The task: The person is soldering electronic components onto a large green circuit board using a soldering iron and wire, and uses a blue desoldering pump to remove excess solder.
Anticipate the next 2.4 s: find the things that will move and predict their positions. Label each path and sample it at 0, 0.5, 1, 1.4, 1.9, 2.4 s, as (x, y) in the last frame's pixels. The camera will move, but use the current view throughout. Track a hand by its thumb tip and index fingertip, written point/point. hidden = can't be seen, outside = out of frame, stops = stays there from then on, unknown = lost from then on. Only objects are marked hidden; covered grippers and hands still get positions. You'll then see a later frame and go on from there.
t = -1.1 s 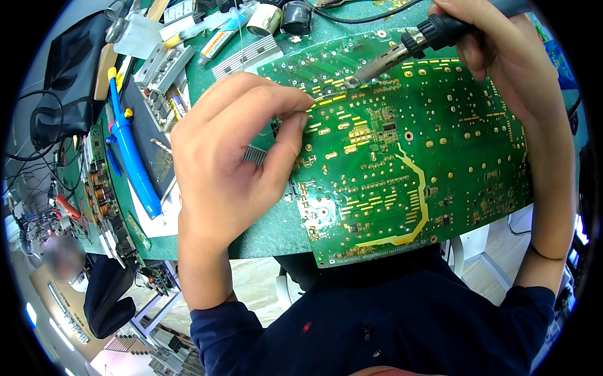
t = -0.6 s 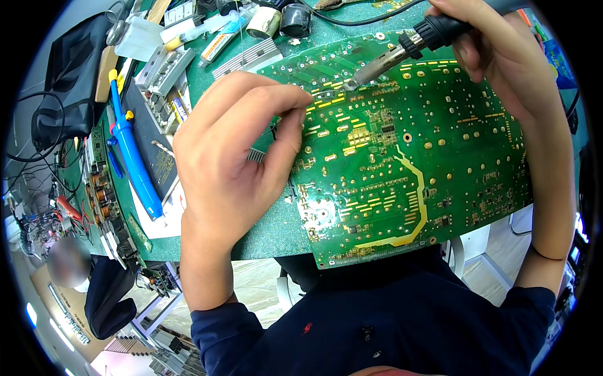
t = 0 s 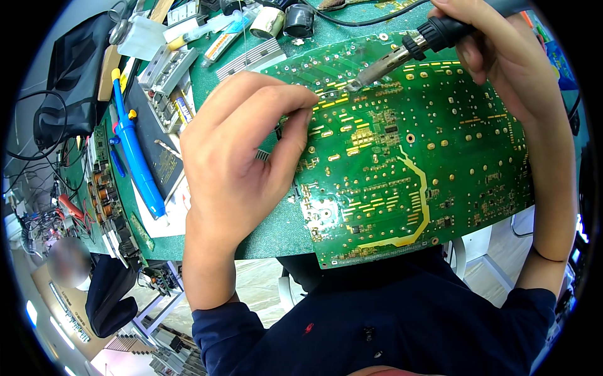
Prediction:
black-handled soldering iron: (439, 34) (442, 41) (438, 34) (429, 32) (421, 23) (420, 24)
thin piece of solder wire: (329, 96) (329, 98) (277, 81) (252, 118) (252, 118) hidden
blue desoldering pump: (133, 150) (133, 150) (133, 150) (122, 172) (49, 215) (133, 314)
left hand: (295, 107)/(303, 96) (297, 109)/(305, 98) (264, 90)/(260, 77) (134, 110)/(120, 121) (23, 219)/(28, 174) (112, 325)/(63, 188)
right hand: outside/(438, 12) outside/(468, 34) outside/(439, 23) outside/(433, 26) outside/(423, 19) outside/(421, 17)

